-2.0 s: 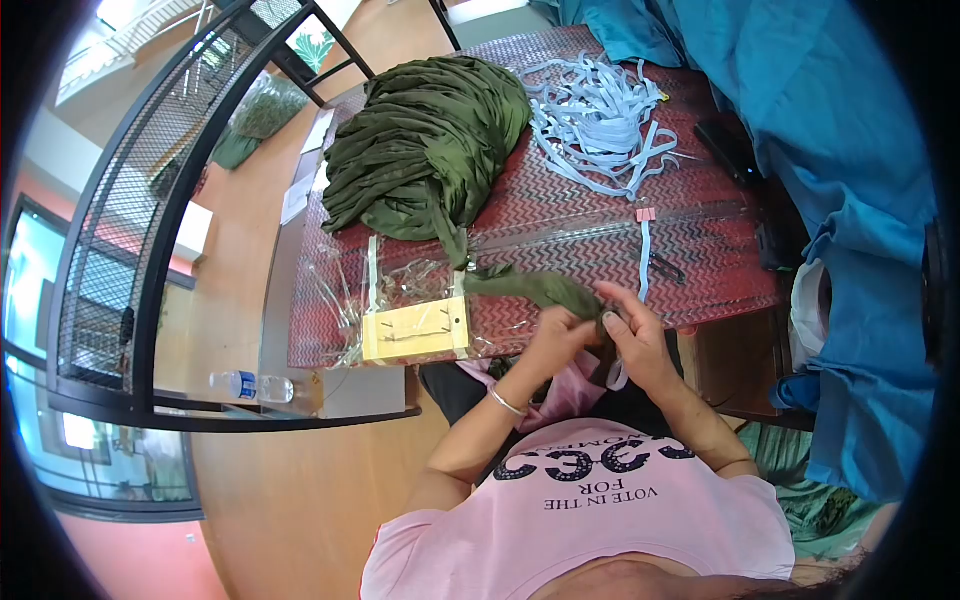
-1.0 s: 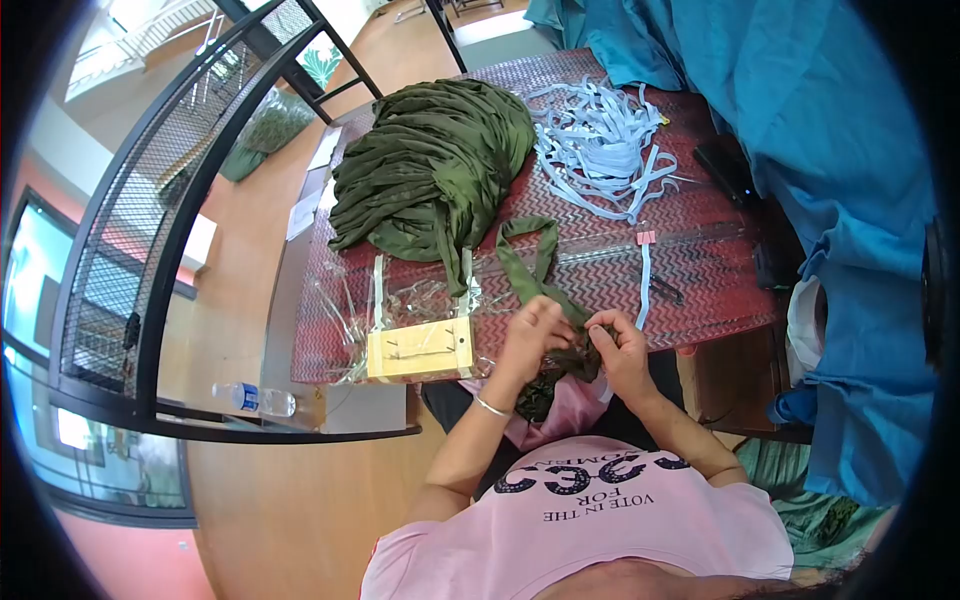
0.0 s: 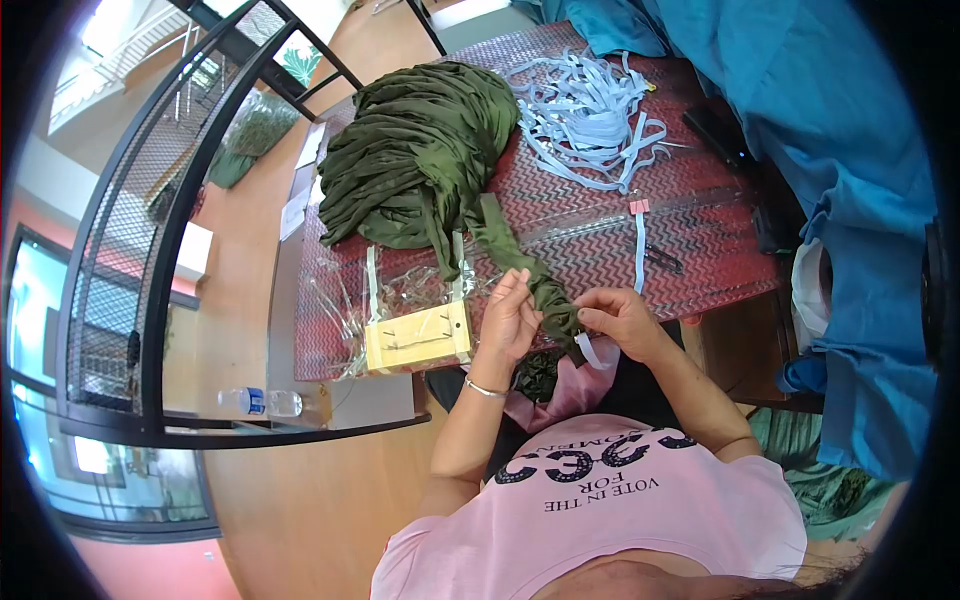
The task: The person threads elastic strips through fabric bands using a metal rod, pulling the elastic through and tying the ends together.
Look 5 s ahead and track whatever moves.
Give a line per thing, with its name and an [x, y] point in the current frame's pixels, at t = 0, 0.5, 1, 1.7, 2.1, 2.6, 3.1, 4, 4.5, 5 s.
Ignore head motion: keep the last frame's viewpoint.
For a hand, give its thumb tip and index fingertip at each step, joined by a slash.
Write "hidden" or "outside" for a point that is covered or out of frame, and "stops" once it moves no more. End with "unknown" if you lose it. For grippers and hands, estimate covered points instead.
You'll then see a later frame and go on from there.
green fabric band: [540, 285] [539, 296] [523, 258] [526, 302] [536, 307] [490, 270] [517, 239] [495, 290] [498, 252] [533, 290]
light blue elastic strip: [641, 255] [641, 255] [641, 255] [641, 255] [641, 255] hidden hidden [561, 295] [559, 283] [558, 272]
left hand: [526, 271]/[524, 279] [468, 246]/[470, 253] [534, 259]/[544, 269] [528, 303]/[537, 315] [523, 301]/[530, 310] [392, 211]/[398, 222] [561, 289]/[565, 300] [440, 259]/[449, 268] [497, 244]/[509, 255] [553, 310]/[565, 312]
right hand: [583, 316]/[574, 311] [596, 340]/[605, 333] [571, 298]/[563, 266] [570, 329]/[558, 304] [564, 325]/[562, 315] [591, 340]/[588, 317] [560, 285]/[553, 248] [570, 328]/[572, 322] [535, 285]/[522, 244] [569, 331]/[573, 289]

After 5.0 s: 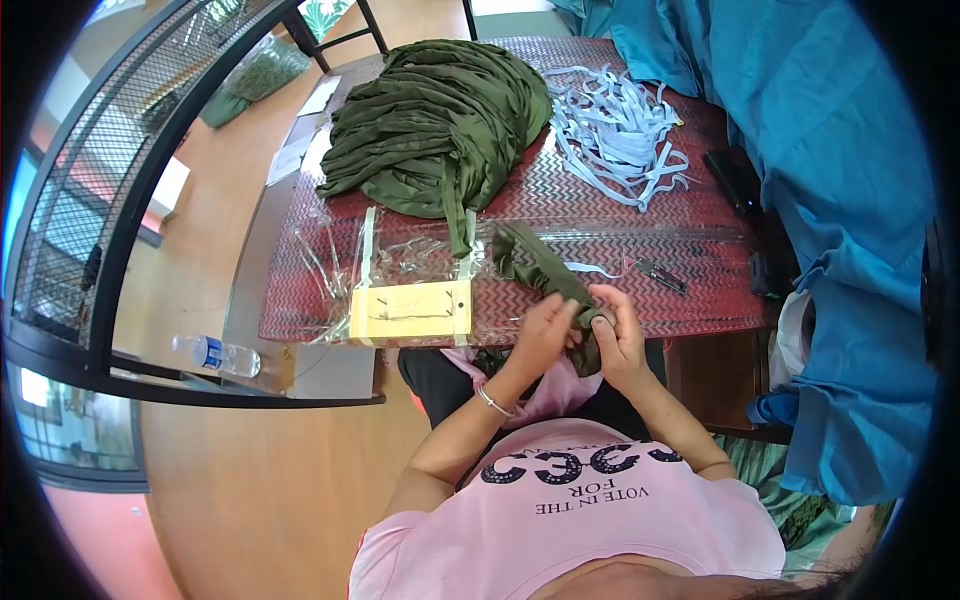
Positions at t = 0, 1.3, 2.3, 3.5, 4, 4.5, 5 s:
green fabric band: [558, 282] [579, 314] [571, 318] [566, 325] stops
light blue elastic strip: [588, 268] [585, 262] [569, 259] stops
left hand: [572, 305]/[582, 309] [529, 276]/[548, 280] [541, 283]/[570, 282] [532, 283]/[566, 282] [544, 281]/[560, 281] [548, 295]/[569, 289] [543, 281]/[566, 294]
right hand: [593, 328]/[599, 288] [608, 334]/[603, 324] [590, 349]/[590, 323] stops

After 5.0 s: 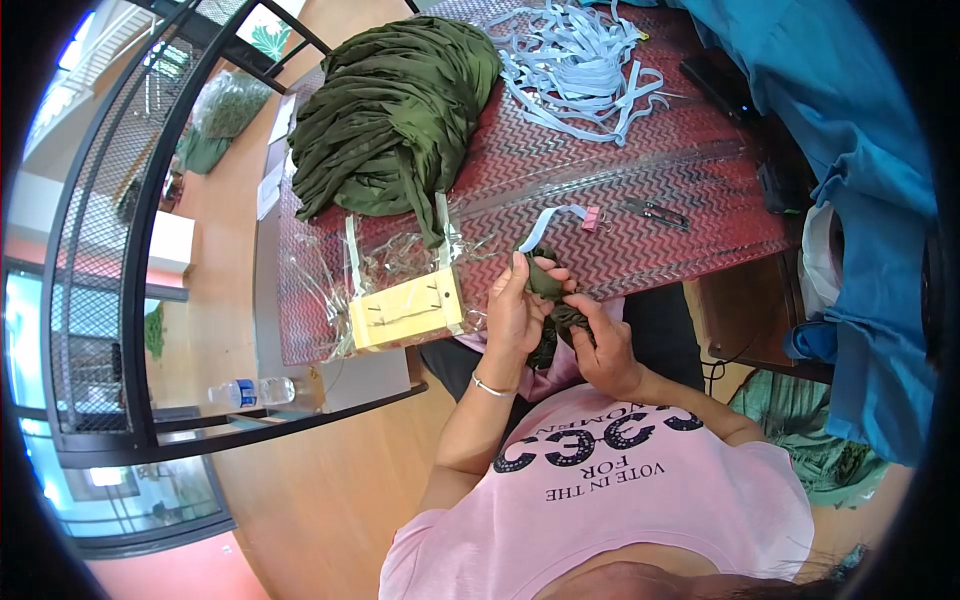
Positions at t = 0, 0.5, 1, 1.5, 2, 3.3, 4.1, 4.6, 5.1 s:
green fabric band: [555, 303] [556, 302] [553, 302] [556, 305] [561, 300] [571, 288] [581, 282] [580, 296] [625, 311]
light blue elastic strip: [546, 216] [544, 219] [540, 224] [537, 227] [575, 230] [599, 229] [591, 232] [607, 257] [610, 277]
pink binder clip: [591, 217] [591, 217] [591, 217] [591, 217] [591, 217] [591, 217] [591, 217] [608, 247] [615, 257]
thin metal rod: hidden hidden hidden hidden hidden [612, 231] [662, 203] [673, 198] [654, 212]
left hand: [514, 256]/[544, 262] [509, 260]/[544, 262] [504, 263]/[532, 259] [513, 270]/[549, 273] [566, 284]/[576, 299] [562, 313]/[553, 281] [560, 321]/[555, 301] [562, 308]/[564, 272] [607, 290]/[614, 282]
right hand: [579, 324]/[575, 298] [580, 325]/[573, 299] [584, 332]/[575, 306] [578, 324]/[573, 301] [574, 276]/[568, 271] [630, 198]/[619, 220] [673, 182]/[658, 205] [695, 160]/[683, 182] [662, 182]/[652, 211]

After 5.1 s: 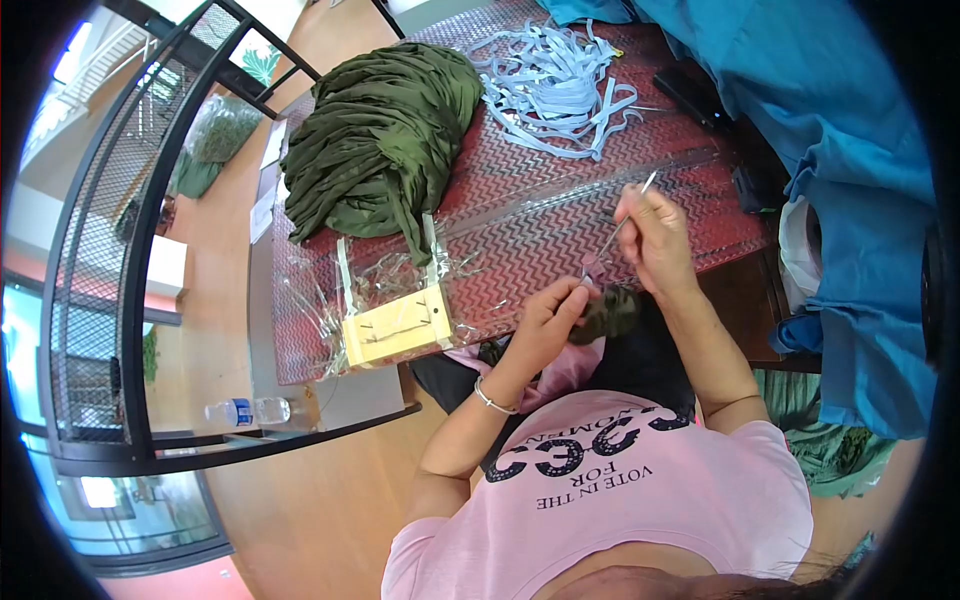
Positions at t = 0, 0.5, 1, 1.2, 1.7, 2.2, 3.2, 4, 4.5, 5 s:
green fabric band: [605, 315] [575, 345] [574, 341] [571, 334] [576, 331] [578, 320] [568, 326] [555, 326] [554, 326] [557, 346]
light blue elastic strip: [588, 283] [588, 290] [558, 287] [565, 292] [559, 279] [557, 270] [543, 276] [540, 285] [539, 293] [542, 296]
pink binder clip: [591, 264] [612, 274] hidden hidden hidden hidden hidden hidden hidden hidden
thin metal rod: [626, 219] [598, 234] hidden hidden hidden hidden hidden [559, 241] [581, 171] [581, 171]
left hand: [586, 296]/[593, 288] [560, 302]/[571, 309] [555, 296]/[564, 306] [551, 291]/[557, 297] [555, 282]/[557, 287] [554, 278]/[560, 275] [540, 280]/[554, 287] [531, 281]/[536, 287] [530, 291]/[536, 293] [534, 291]/[537, 303]
right hand: [631, 190]/[623, 218] [627, 187]/[618, 195] [571, 291]/[574, 284] [579, 269]/[585, 263] [569, 282]/[569, 265] [563, 272]/[562, 266] [550, 277]/[550, 275] [552, 256]/[547, 252] [548, 275]/[550, 265] [562, 317]/[549, 307]

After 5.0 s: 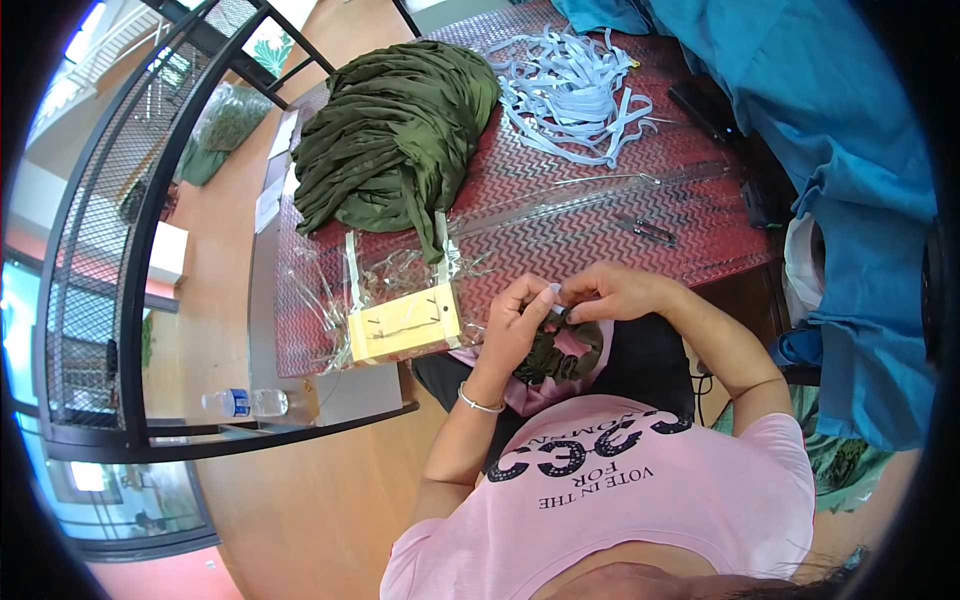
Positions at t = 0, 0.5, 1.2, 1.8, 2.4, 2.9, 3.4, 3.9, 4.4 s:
green fabric band: [570, 348] [555, 362] [563, 325] [558, 346] [560, 358] [549, 342] [551, 322] stops
light blue elastic strip: [557, 298] [568, 286] [581, 275] [575, 313] [576, 311] [575, 283] [587, 236] [563, 233] [563, 234]
pink binder clip: hidden hidden [656, 227] [637, 246] hidden hidden [624, 193] [588, 190] [588, 190]
black thread snips: [646, 229] [646, 229] [646, 229] [646, 229] [646, 229] [646, 229] [646, 229] [647, 238] [582, 279]
left hand: [549, 292]/[551, 305] [551, 305]/[548, 315] [558, 301]/[555, 304] [563, 305]/[574, 307] [562, 308]/[562, 328] [566, 294]/[574, 300] [557, 274]/[556, 272] [551, 269]/[551, 269] [548, 269]/[548, 272]
right hand: [575, 320]/[563, 310] [592, 268]/[596, 258] [611, 265]/[615, 252] [580, 287]/[586, 293] [596, 297]/[604, 304] [594, 265]/[597, 259] [614, 179]/[627, 169] [642, 250]/[651, 242] [585, 278]/[585, 298]

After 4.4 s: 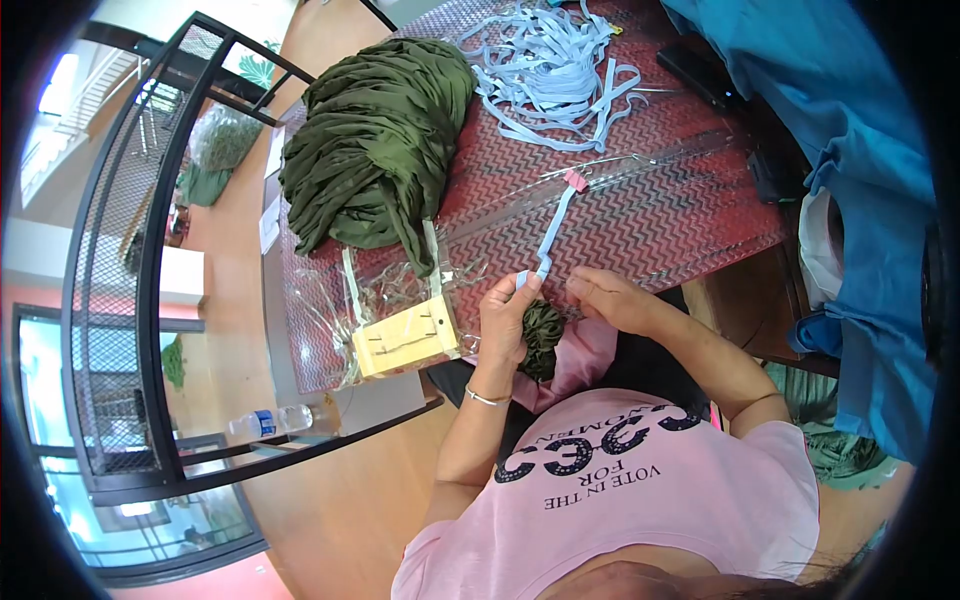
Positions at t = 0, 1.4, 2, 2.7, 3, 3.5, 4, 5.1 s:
green fabric band: [542, 325] [551, 309] [567, 352] [559, 328] [550, 347] [567, 419] [536, 378] hidden
light blue elastic strip: [554, 231] [547, 237] [547, 237] [547, 237] [547, 237] [547, 237] [547, 237] [531, 280]
pink binder clip: [576, 180] [576, 180] [576, 180] [576, 180] [576, 180] [576, 180] [576, 180] [546, 229]
black thread snips: [571, 285] [615, 228] stops
left hand: [534, 277]/[534, 281] [526, 285]/[544, 280] [567, 323]/[581, 333] [541, 328]/[534, 315] [521, 324]/[510, 321] [547, 406]/[549, 399] [518, 384]/[513, 380] [531, 302]/[520, 275]
right hand: [573, 285]/[576, 305] [581, 273]/[585, 270] [564, 314]/[563, 311] [553, 335]/[558, 318] [544, 361]/[551, 341] [565, 399]/[574, 405] [578, 428]/[581, 422] [537, 299]/[538, 292]

